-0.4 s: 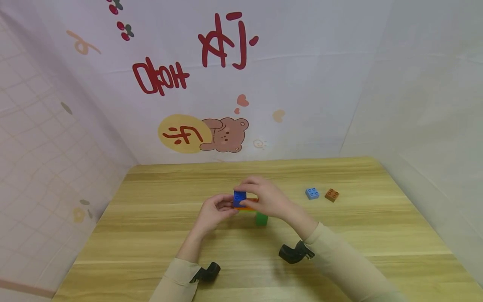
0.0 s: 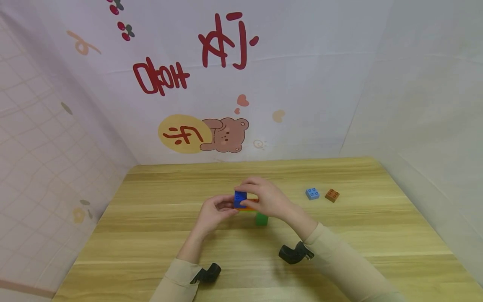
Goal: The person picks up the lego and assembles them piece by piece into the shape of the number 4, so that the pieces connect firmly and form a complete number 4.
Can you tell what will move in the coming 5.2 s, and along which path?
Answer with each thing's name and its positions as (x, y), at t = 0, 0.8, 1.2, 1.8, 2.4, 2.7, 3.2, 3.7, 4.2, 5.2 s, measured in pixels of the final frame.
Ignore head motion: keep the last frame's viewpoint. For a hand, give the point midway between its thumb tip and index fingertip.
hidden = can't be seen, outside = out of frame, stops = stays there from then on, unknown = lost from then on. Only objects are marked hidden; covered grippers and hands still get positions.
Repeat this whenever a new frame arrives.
right hand: (238, 199) (238, 201) (238, 200) (240, 200) (242, 200) (242, 200) (243, 199) (262, 191) (273, 196) (284, 204)

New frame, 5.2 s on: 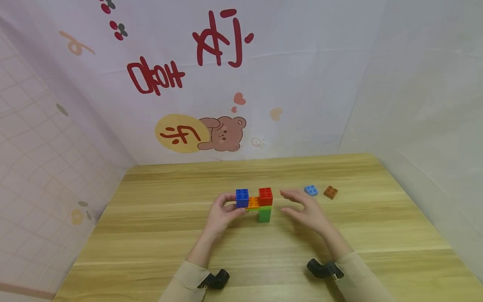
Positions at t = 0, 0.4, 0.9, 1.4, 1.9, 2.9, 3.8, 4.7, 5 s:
brown lego brick: (331, 192) (331, 192) (331, 192) (331, 192) (330, 192) (331, 192) (298, 188) (267, 190) (266, 191)
right hand: (283, 202) (287, 202) (306, 198) (328, 192) (334, 189) (334, 192) (301, 189) (269, 192) (268, 193)

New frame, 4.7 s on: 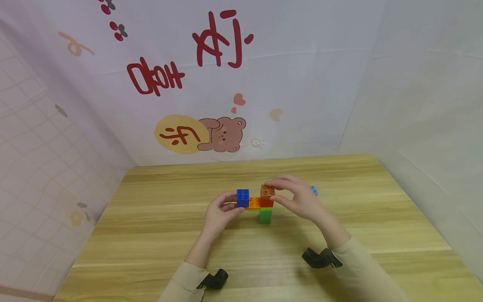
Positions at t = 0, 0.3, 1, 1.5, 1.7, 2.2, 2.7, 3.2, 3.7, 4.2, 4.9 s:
right hand: (269, 193) (268, 193) (268, 192) (268, 193) (268, 193) (267, 193) (269, 193) (271, 192) (281, 194) (301, 194) (313, 189)

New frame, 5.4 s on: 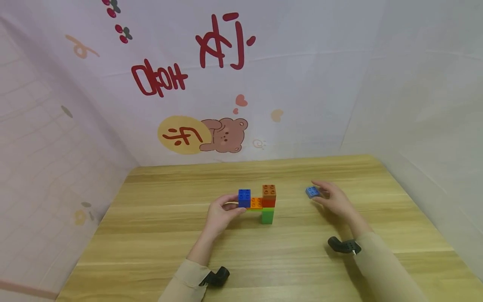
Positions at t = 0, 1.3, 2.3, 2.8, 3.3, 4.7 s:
light blue lego brick: (312, 192) (301, 188) (274, 174) (251, 183) (244, 189) (246, 189)
right hand: (315, 191) (302, 188) (275, 176) (252, 186) (244, 191) (246, 192)

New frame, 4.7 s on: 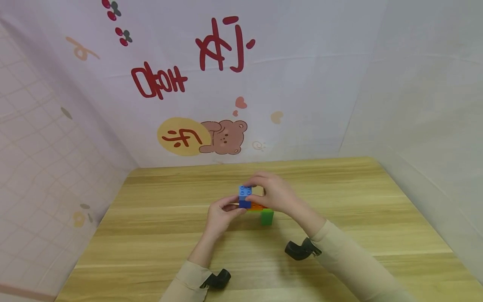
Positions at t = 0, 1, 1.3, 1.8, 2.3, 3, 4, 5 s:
brown lego brick: hidden (269, 193) (269, 192) (269, 193) (269, 193) (268, 184) (266, 182) (264, 186)
right hand: (245, 194) (270, 193) (274, 198) (273, 205) stops

